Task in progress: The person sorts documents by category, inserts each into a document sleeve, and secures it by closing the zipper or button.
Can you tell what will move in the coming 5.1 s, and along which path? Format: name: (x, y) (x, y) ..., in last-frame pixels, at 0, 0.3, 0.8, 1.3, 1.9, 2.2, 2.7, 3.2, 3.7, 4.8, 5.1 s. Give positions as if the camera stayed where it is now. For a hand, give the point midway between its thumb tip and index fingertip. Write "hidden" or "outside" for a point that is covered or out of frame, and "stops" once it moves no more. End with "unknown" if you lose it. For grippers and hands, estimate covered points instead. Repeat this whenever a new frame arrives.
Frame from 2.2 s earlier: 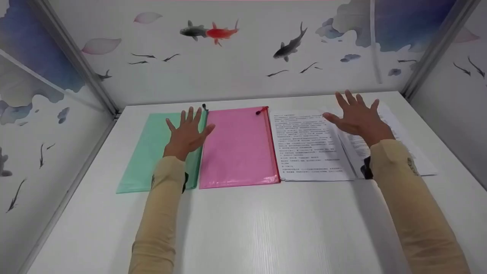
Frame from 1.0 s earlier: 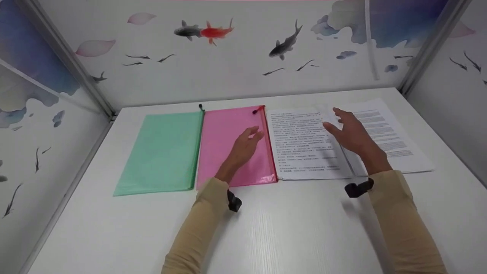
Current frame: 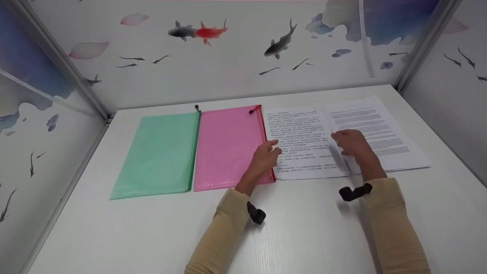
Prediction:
pink zipper document sleeve: (230, 147) (230, 147) (230, 147) (230, 147) (230, 147) (230, 147) (230, 147) (230, 147) (230, 147) (221, 140) (218, 139)
white document with Chinese text: (304, 143) (300, 145) (303, 140) (309, 125) (305, 122) stops
left hand: (283, 145) (286, 148) (283, 148) (278, 144) (275, 141) (274, 141) (263, 143) (253, 149) (255, 152) (251, 154) (251, 149)
right hand: (337, 134) (335, 140) (334, 139) (341, 129) (340, 125) stops

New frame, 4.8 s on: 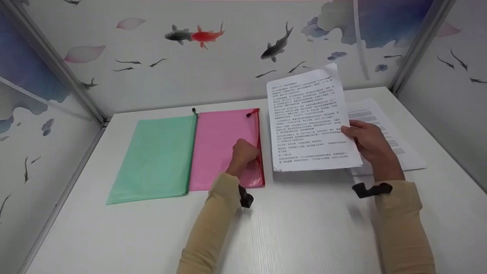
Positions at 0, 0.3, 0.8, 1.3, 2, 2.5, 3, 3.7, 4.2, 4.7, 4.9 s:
white document with Chinese text: (311, 121) (311, 121) (307, 123) (307, 122) (300, 129) (298, 127) (295, 124) (289, 125) stops
left hand: (258, 154) (258, 149) (256, 145) (258, 141) (259, 140) (260, 140) stops
right hand: (344, 125) (343, 124) (340, 124) (341, 124) (333, 128) (329, 126) (327, 124) (318, 125) stops

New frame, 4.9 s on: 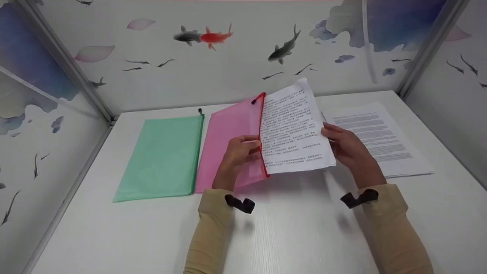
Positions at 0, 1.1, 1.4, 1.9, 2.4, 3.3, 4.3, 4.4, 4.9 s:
white document with Chinese text: (288, 131) (281, 133) (280, 133) (279, 134) (276, 135) (270, 133) (237, 132) stops
right hand: (322, 128) (308, 132) (305, 133) (298, 135) (292, 137) (279, 138) (267, 140) (267, 140) (273, 139)

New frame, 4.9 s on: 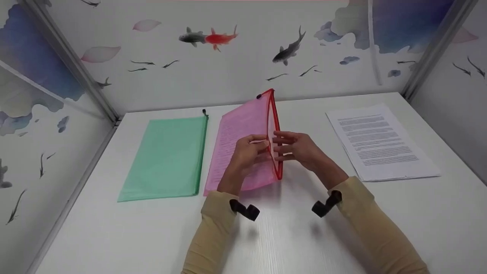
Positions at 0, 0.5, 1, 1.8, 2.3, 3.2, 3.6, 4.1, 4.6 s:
pink zipper document sleeve: (240, 133) (242, 137) (242, 139) (241, 146) (246, 150) (248, 152) (241, 149) (255, 151) (256, 153)
white document with Chinese text: (243, 132) (243, 136) (243, 138) (241, 146) (246, 150) (247, 152) (239, 149) (255, 152) (256, 154)
left hand: (271, 141) (272, 146) (274, 148) (277, 152) (284, 162) (289, 169) (271, 131) (271, 107) (274, 113)
right hand: (278, 140) (285, 128) (290, 110) (284, 95) (283, 92) (277, 97) stops

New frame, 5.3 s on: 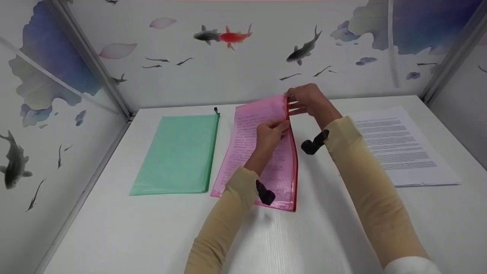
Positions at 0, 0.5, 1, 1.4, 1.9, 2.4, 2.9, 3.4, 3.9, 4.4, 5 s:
pink zipper document sleeve: (253, 149) (253, 149) (254, 147) (256, 144) (258, 144) (263, 145) (266, 143) (270, 139) (275, 137) (279, 138) (279, 144)
white document with Chinese text: (251, 149) (252, 149) (252, 147) (255, 144) (257, 144) (262, 145) (265, 143) (270, 139) (274, 138) (278, 139) (278, 144)
left hand: (292, 123) (294, 129) (295, 138) (293, 144) (292, 153) (295, 167) (294, 177) (294, 192) (295, 210) (294, 226) (290, 204)
right hand: (289, 97) (290, 97) (293, 93) (294, 92) (296, 92) (302, 89) (306, 86) (312, 79) (316, 75) (320, 76) (325, 97)

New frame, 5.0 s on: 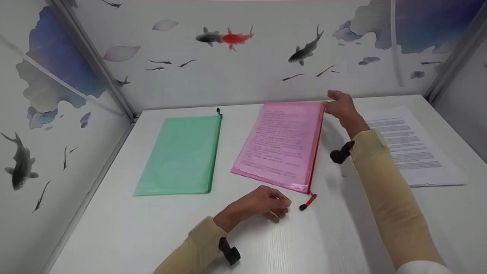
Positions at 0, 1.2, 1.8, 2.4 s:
left hand: (293, 205) (234, 157) (219, 148) (216, 159)
right hand: (327, 98) (377, 122) (413, 142) (435, 155)

